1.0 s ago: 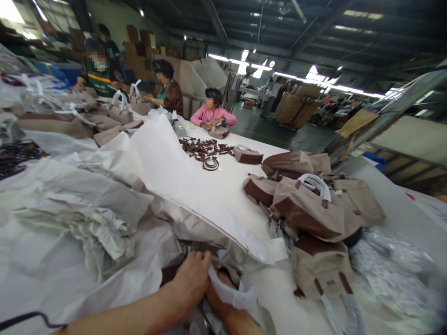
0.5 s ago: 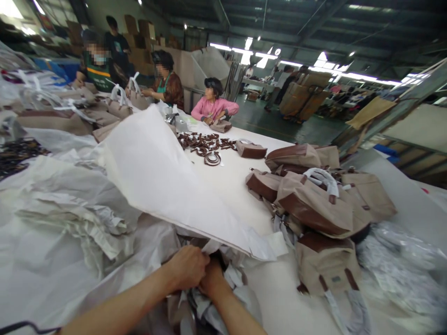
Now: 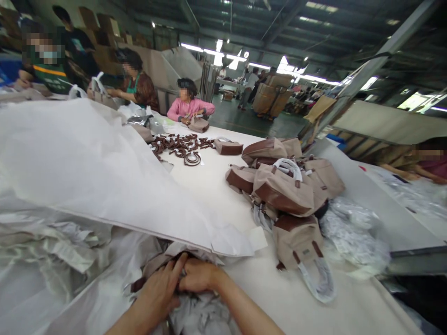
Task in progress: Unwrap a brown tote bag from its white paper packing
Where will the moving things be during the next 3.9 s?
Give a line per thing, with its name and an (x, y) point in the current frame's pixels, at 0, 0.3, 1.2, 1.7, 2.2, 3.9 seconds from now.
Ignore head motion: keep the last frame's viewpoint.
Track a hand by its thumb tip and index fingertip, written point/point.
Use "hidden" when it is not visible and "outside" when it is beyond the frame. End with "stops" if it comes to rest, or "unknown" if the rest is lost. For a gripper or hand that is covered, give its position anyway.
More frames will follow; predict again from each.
brown tote bag: (178, 293) (184, 288) (179, 284) (183, 284) (178, 300) (178, 304)
crumpled white packing paper: (199, 315) (201, 305) (205, 305) (200, 292) (202, 312) (196, 308)
left hand: (165, 295)/(184, 262) (161, 284)/(180, 264) (189, 322)/(213, 272) (194, 278)/(203, 270) (187, 314)/(204, 290) (180, 315)/(197, 307)

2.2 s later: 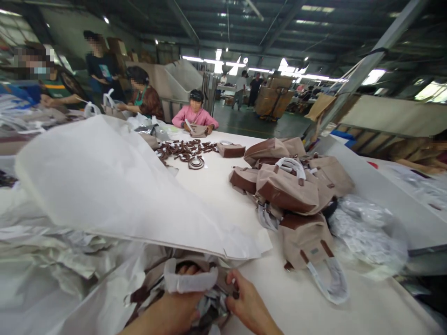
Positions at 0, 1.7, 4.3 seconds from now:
brown tote bag: (185, 293) (185, 297) (232, 282)
left hand: (194, 306)/(209, 285) (187, 307)/(203, 301) (202, 275)/(216, 251)
right hand: (233, 303)/(229, 286) (228, 289)/(230, 295) (265, 308)/(264, 284)

